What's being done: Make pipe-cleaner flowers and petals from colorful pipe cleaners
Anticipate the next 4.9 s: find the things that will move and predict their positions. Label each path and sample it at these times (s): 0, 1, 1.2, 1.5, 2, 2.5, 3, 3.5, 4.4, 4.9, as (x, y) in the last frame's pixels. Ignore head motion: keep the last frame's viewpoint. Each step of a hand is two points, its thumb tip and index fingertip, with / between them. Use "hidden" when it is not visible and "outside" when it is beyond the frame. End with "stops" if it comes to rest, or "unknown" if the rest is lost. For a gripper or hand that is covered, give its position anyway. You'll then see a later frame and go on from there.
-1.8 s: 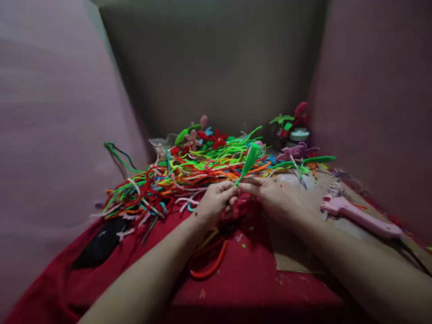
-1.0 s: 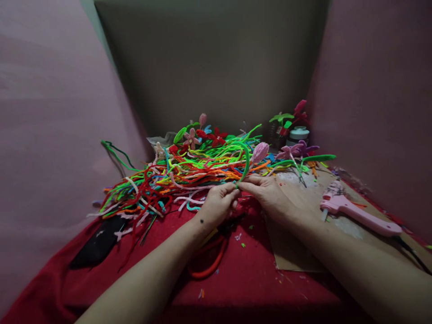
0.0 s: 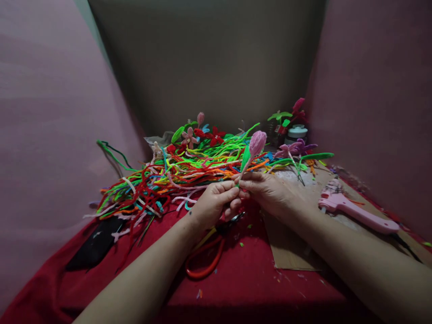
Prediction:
right hand: (240, 185)/(238, 181) (241, 185)/(239, 190) (239, 187)/(237, 188) (240, 187)/(241, 192) (238, 185)/(241, 189) (235, 184)/(236, 187) (239, 185)/(240, 190) (239, 185)/(239, 192) (239, 185)/(232, 188) (238, 183)/(237, 193)

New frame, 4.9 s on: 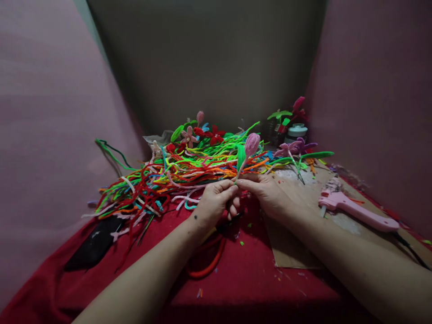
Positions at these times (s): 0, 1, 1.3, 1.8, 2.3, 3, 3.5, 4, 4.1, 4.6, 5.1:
right hand: (238, 182)/(237, 192) (239, 181)/(235, 179) (237, 179)/(237, 192) (239, 185)/(239, 189) (237, 184)/(237, 187) (239, 185)/(238, 189) (237, 184)/(238, 186) (238, 184)/(239, 188) (238, 184)/(236, 188) (238, 182)/(238, 188) (239, 182)/(237, 191)

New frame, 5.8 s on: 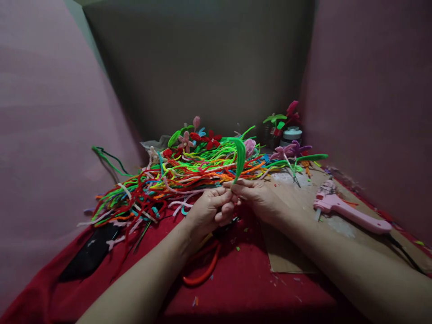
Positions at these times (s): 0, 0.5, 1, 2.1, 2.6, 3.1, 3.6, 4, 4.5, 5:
left hand: (235, 191)/(235, 201) (236, 191)/(235, 199) (230, 189)/(233, 189) (230, 190)/(233, 198) (230, 196)/(234, 201) (228, 198)/(232, 207) (230, 192)/(230, 202) (230, 192)/(233, 200) stops
right hand: (232, 188)/(228, 191) (232, 184)/(233, 194) (232, 191)/(227, 186) (229, 187)/(226, 191) (229, 191)/(227, 193) (229, 189)/(229, 198) (224, 189)/(227, 198) (228, 191)/(227, 198) (226, 194)/(228, 203) (228, 192)/(221, 196)

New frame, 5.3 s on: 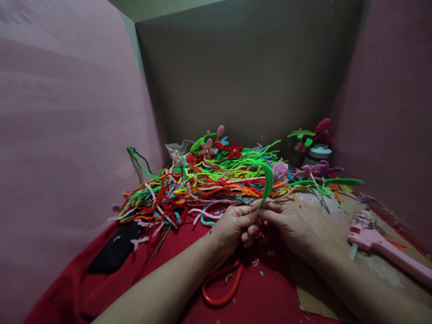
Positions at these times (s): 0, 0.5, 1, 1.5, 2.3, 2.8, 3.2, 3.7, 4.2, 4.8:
pink pipe-cleaner tulip with green leaf: (270, 186) (269, 185) (270, 186) (271, 186) (275, 187) (277, 188) (279, 188) (269, 186) (270, 186) (274, 188)
left hand: (260, 212)/(265, 223) (260, 213)/(265, 223) (260, 213)/(265, 223) (262, 215)/(265, 224) (260, 216)/(269, 211) (259, 217)/(266, 219) (262, 217)/(261, 222) (257, 212)/(256, 223) (257, 215)/(260, 226) (256, 216)/(256, 218)

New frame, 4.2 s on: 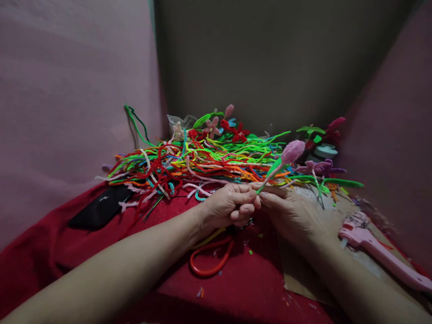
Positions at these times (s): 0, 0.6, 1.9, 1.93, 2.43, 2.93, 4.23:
pink pipe-cleaner tulip with green leaf: (278, 167) (281, 171) (285, 172) (285, 172) (291, 171) (294, 175) (290, 171)
left hand: (258, 194)/(259, 206) (255, 197)/(254, 200) (258, 193)/(254, 203) (259, 192)/(255, 203) (260, 195)/(258, 205) (254, 196)/(254, 196) (260, 192)/(256, 202)
right hand: (260, 196)/(254, 193) (259, 191)/(253, 192) (258, 193)/(249, 199) (258, 193)/(248, 200) (263, 199)/(264, 193) (261, 195)/(262, 195) (258, 196)/(257, 194)

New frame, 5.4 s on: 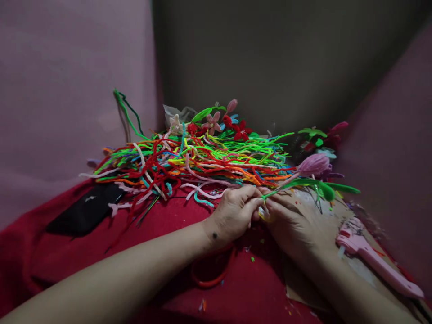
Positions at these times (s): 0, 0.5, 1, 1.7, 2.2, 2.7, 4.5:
pink pipe-cleaner tulip with green leaf: (294, 178) (297, 184) (294, 187) (290, 181) (294, 183) (291, 185) (295, 183)
left hand: (262, 200)/(264, 209) (265, 202)/(259, 212) (258, 207)/(257, 205) (262, 202)/(257, 211) (257, 204)/(255, 204) (255, 202)/(256, 208) (261, 200)/(257, 212)

